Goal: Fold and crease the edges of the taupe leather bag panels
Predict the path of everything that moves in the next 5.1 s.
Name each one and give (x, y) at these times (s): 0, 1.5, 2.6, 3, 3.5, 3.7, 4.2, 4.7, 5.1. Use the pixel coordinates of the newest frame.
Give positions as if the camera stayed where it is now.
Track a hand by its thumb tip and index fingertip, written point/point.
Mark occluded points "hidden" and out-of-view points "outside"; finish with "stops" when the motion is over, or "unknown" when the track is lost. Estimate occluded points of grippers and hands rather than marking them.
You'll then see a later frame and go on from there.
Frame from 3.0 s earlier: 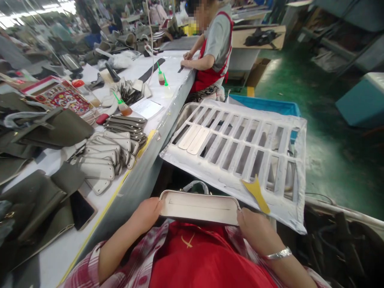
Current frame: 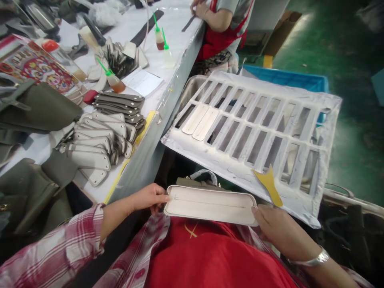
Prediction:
taupe leather bag with cream base panel: (211, 206) (204, 207) (199, 209) (204, 208) (207, 214) (208, 214) (205, 211) (214, 220) (220, 222)
right hand: (260, 220)/(252, 216) (261, 209)/(259, 222) (258, 211)/(261, 219) (247, 212)/(259, 222) (250, 217)/(249, 211) (253, 219)/(250, 217) (254, 216)/(246, 203) (251, 205)/(248, 205) (252, 215)/(251, 213)

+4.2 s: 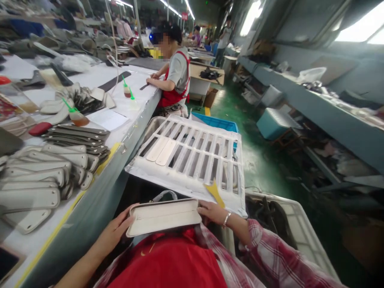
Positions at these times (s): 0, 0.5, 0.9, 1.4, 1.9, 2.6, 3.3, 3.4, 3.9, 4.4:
taupe leather bag with cream base panel: (165, 217) (171, 220) (176, 221) (176, 219) (164, 218) (161, 219) (165, 219) (166, 217) (163, 217) (161, 215)
left hand: (134, 215)/(138, 204) (179, 206)/(185, 205) (177, 211)/(185, 209) (173, 212)/(181, 204) (152, 210)/(164, 206) (140, 213)/(153, 207) (146, 223)/(151, 213) (162, 234)/(166, 220) (177, 230)/(176, 233) (178, 223)/(176, 226)
right hand: (198, 209)/(194, 203) (195, 201)/(194, 204) (197, 209)/(197, 209) (188, 202)/(194, 202) (180, 203)/(175, 203) (153, 208)/(149, 211) (172, 206)/(166, 201) (183, 217)/(179, 204) (200, 227)/(197, 228) (198, 224)/(200, 221)

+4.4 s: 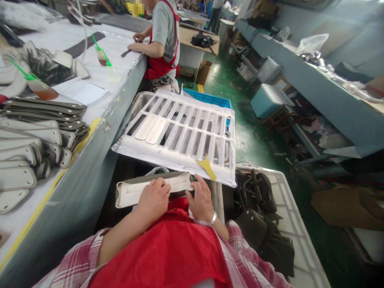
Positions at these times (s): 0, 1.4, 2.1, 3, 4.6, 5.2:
taupe leather bag with cream base panel: (151, 186) (151, 188) (149, 181) (146, 182) (150, 189) (167, 188)
left hand: (168, 191)/(167, 195) (137, 199)/(136, 203) (135, 190)/(136, 195) (124, 196)/(123, 187) (127, 195)/(120, 177) (173, 178)/(177, 175)
right hand: (189, 191)/(191, 189) (168, 191)/(164, 200) (152, 187)/(149, 199) (141, 188)/(139, 200) (173, 180)/(167, 197) (210, 171)/(213, 166)

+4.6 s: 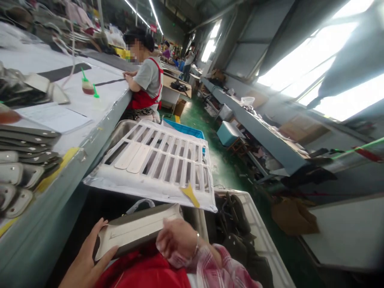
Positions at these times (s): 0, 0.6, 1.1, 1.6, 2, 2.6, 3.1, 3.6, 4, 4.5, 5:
taupe leather bag with cream base panel: (138, 229) (159, 225) (151, 223) (150, 217) (151, 215) (150, 212) (150, 219) (148, 224) (164, 221) (146, 232) (149, 231)
yellow plastic creasing scraper: (190, 194) (190, 190) (193, 183) (186, 209) (182, 205) (184, 207) (184, 211) (176, 215) (191, 197) (202, 233) (192, 226)
left hand: (111, 242)/(103, 219) (164, 212)/(167, 207) (174, 205)/(180, 203) (176, 207)/(184, 202) (173, 209)/(182, 206) (180, 192)/(178, 205) (180, 202)/(174, 213) (175, 214)/(176, 212) (169, 235)/(168, 201) (183, 229)/(178, 201) (180, 225)/(184, 200)
right hand: (166, 214)/(159, 235) (194, 198)/(195, 192) (194, 189)/(195, 186) (183, 201)/(187, 202) (174, 192)/(179, 197) (174, 196)/(177, 198) (172, 197)/(176, 201) (167, 199)/(170, 203) (190, 190)/(189, 195) (200, 226)/(200, 228) (192, 228)/(191, 223)

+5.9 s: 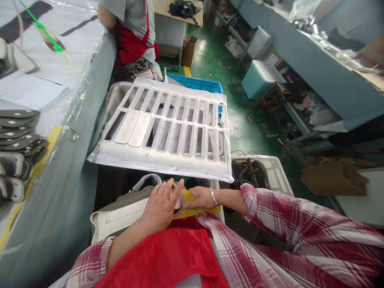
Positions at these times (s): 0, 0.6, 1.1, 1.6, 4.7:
taupe leather bag with cream base panel: (134, 212) (127, 215) (134, 219) (136, 218) hidden
yellow plastic creasing scraper: (190, 204) (181, 207) (211, 189) (180, 173) (86, 180)
left hand: (173, 204)/(182, 182) (165, 200)/(175, 182) (164, 225)/(177, 215) (163, 240)/(167, 217) unknown
right hand: (184, 207)/(187, 210) (170, 199)/(176, 197) (204, 187)/(201, 179) (169, 177)/(165, 176) (61, 231)/(88, 212)

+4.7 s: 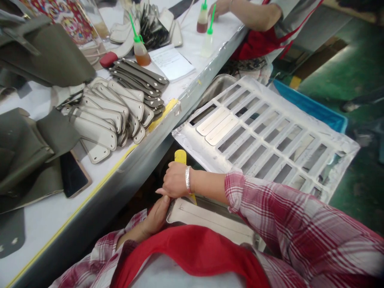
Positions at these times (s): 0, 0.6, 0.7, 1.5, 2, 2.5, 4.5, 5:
taupe leather bag with cream base panel: hidden (206, 221) (204, 221) (205, 228) (198, 229) (209, 237) (213, 230) (218, 225)
yellow plastic creasing scraper: (182, 162) (201, 181) (199, 181) (225, 206) (236, 284) (164, 262) (164, 243) (178, 231)
right hand: (156, 195)/(170, 188) (167, 186)/(179, 190) (167, 186)/(180, 189) (195, 193)/(202, 192) (231, 275)/(223, 251) (169, 254)/(169, 257) (164, 235)/(164, 236) (166, 241)/(170, 227)

